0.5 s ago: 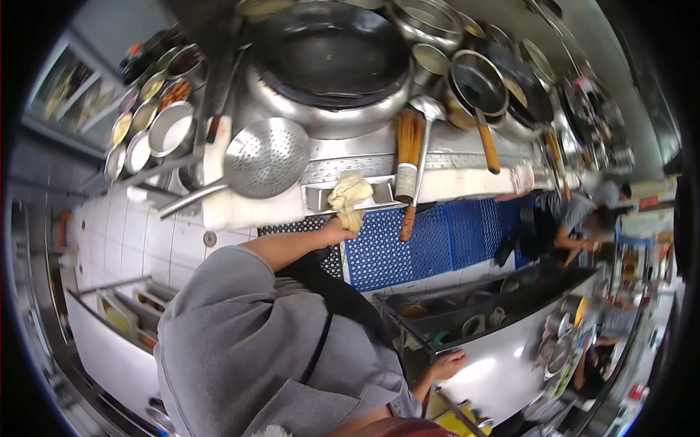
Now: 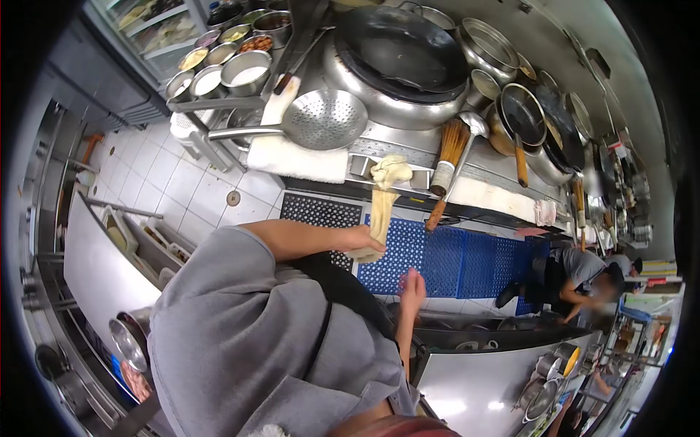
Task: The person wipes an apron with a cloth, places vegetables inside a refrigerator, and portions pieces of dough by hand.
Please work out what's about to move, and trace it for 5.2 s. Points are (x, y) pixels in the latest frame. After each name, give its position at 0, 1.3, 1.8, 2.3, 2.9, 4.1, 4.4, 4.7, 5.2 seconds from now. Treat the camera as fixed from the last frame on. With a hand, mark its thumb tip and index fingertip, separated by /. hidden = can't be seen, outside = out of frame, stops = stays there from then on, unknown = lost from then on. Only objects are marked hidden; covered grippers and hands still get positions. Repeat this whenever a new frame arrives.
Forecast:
long pale yellow cloth: (377, 226) (374, 235) (375, 200) (375, 200) (375, 200) hidden hidden hidden hidden
left hand: (384, 251)/(384, 247) (256, 129)/(256, 120) (273, 146)/(275, 134) (314, 232)/(314, 234) (315, 252)/(315, 252) (413, 257)/(408, 255) (411, 252)/(409, 243) (424, 263)/(413, 260) (404, 264)/(404, 255)
right hand: (413, 273)/(409, 270) (364, 298)/(365, 301) (371, 301)/(367, 308) (322, 319)/(314, 319) (316, 327)/(304, 329) (336, 356)/(325, 355) (326, 350)/(327, 346) (358, 357)/(367, 354) (346, 369)/(342, 366)

